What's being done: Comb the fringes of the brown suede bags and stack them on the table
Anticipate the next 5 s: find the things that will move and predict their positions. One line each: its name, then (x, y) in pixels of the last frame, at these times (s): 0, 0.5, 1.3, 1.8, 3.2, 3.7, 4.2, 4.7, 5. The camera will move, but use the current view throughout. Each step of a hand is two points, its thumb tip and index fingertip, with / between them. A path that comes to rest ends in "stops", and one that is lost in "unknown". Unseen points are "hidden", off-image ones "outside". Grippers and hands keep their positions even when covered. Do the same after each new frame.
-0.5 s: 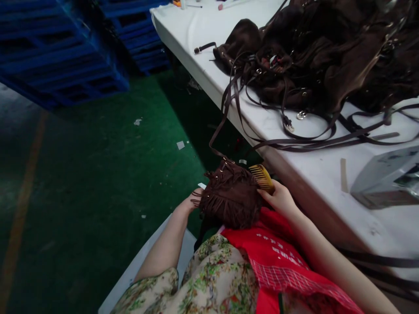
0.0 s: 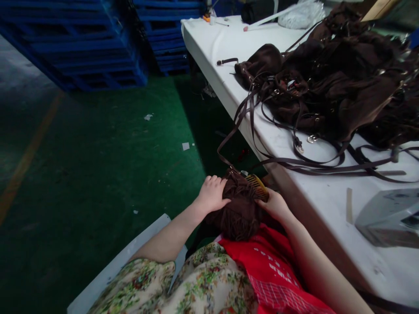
yellow wide-tooth comb: (259, 188) (252, 175) (261, 179) (276, 194) (291, 186) (290, 203) (258, 213) (259, 208) (259, 212)
fringed brown suede bag: (237, 208) (234, 208) (239, 208) (246, 216) (262, 216) (243, 223) (248, 248) stops
left hand: (230, 197)/(228, 183) (230, 181)/(233, 180) (244, 162)/(254, 173) (271, 215)/(280, 182) (278, 217)/(280, 215) (261, 193)/(264, 187) (265, 235)/(270, 230) (278, 245)/(274, 237) (277, 245)/(273, 238)
right hand: (257, 201)/(256, 194) (247, 190)/(246, 183) (254, 188)/(257, 188) (273, 205)/(273, 210) (276, 194)/(272, 200) (287, 214)/(275, 209) (266, 224)/(258, 216) (267, 218)/(263, 213) (267, 219)/(263, 222)

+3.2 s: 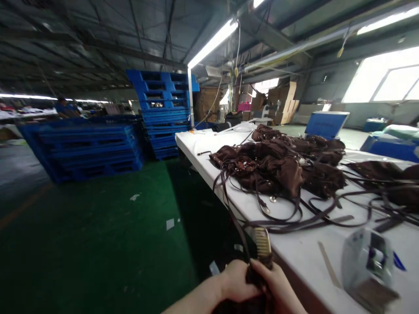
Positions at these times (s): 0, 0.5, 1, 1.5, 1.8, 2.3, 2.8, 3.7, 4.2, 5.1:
yellow wide-tooth comb: (263, 247) (262, 265) (244, 294) (251, 291) (252, 298) (250, 309) (259, 297) (274, 304) (274, 302) (283, 291)
fringed brown suede bag: (247, 297) (223, 307) outside outside outside outside outside outside outside outside
left hand: (263, 293)/(266, 290) (233, 259)/(238, 252) outside outside outside outside outside outside unknown
right hand: (252, 260)/(254, 270) (259, 279)/(255, 279) (254, 309)/(246, 301) (261, 304)/(257, 300) (262, 307)/outside outside (272, 309)/outside outside/(269, 310) outside (297, 300)/outside

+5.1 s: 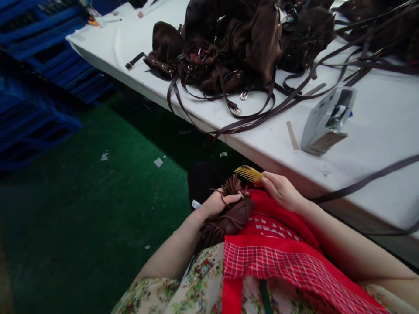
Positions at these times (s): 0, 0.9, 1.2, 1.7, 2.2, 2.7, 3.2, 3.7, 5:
yellow wide-tooth comb: (251, 175) (243, 184) (245, 183) (252, 172) (240, 166) (219, 184) (243, 156) (219, 168) (225, 174)
fringed brown suede bag: (226, 216) (229, 224) (230, 221) (203, 203) (155, 193) (210, 196) (212, 194) (208, 197) (208, 205)
left hand: (242, 196)/(245, 193) (251, 203)/(252, 208) (250, 201)/(251, 204) (196, 172)/(198, 177) (107, 167)/(125, 175) (191, 192)/(196, 197) (190, 191)/(195, 195) (183, 193)/(185, 201) (210, 181)/(210, 178)
right hand: (262, 177)/(261, 185) (249, 187)/(250, 189) (253, 190)/(250, 191) (259, 181)/(256, 185) (231, 184)/(232, 171) (226, 205)/(219, 190) (235, 172)/(236, 163) (226, 178)/(230, 179) (229, 184)/(227, 180)

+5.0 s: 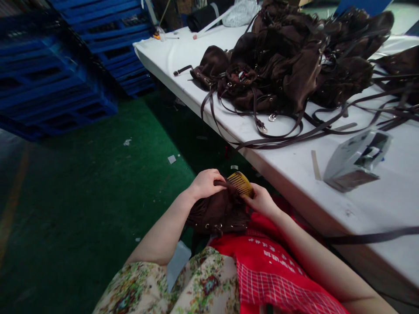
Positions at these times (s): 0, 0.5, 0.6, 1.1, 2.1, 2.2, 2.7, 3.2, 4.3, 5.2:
yellow wide-tooth comb: (241, 185) (234, 193) (234, 194) (231, 190) (247, 180) (248, 177) (233, 193) (244, 184) (240, 208) (242, 211)
fringed brown suede bag: (220, 210) (219, 209) (218, 209) (218, 209) (224, 224) (226, 223) (224, 223) (223, 223) (219, 219) (219, 214)
left hand: (226, 187)/(227, 184) (227, 187)/(227, 184) (226, 186)/(226, 184) (227, 185)/(227, 183) (251, 214)/(249, 211) (250, 209)/(249, 210) (244, 207)/(243, 208) (244, 201)/(241, 210) (229, 183)/(229, 189) (231, 176)/(230, 168)
right hand: (243, 195)/(241, 191) (235, 203)/(235, 196) (232, 206)/(232, 199) (228, 207)/(231, 201) (247, 201)/(249, 199) (245, 194)/(248, 193) (239, 198)/(240, 202) (249, 192)/(248, 197) (244, 230)/(237, 213) (250, 227)/(242, 218)

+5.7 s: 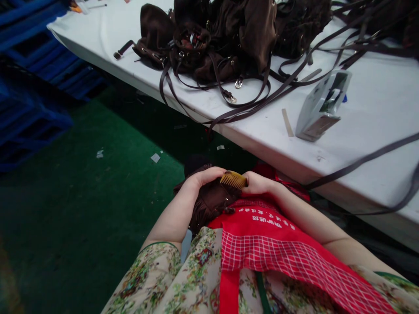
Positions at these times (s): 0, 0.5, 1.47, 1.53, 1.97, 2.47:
yellow wide-tooth comb: (234, 181) (241, 161) (236, 162) (237, 159) (221, 170) (201, 226)
fringed brown suede bag: (212, 200) (208, 195) (202, 204) (202, 201) (183, 179) (178, 166)
left hand: (229, 177)/(232, 179) (236, 192)/(232, 193) (212, 185)/(209, 167) (206, 184)/(202, 165) (176, 152)/(174, 151) (147, 141)/(149, 142)
right hand: (243, 192)/(242, 193) (241, 174)/(239, 173) (240, 167)/(243, 173) (241, 165)/(244, 172) (230, 181)/(230, 185) (206, 217)/(215, 212)

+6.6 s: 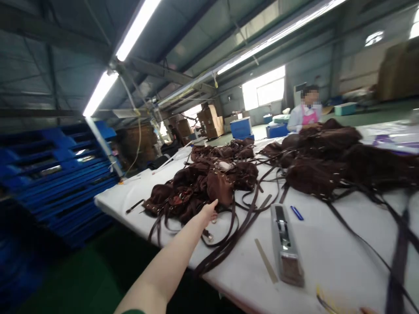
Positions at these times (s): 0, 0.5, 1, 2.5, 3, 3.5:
plain brown suede bucket bag: (220, 188) (183, 227) outside outside outside outside

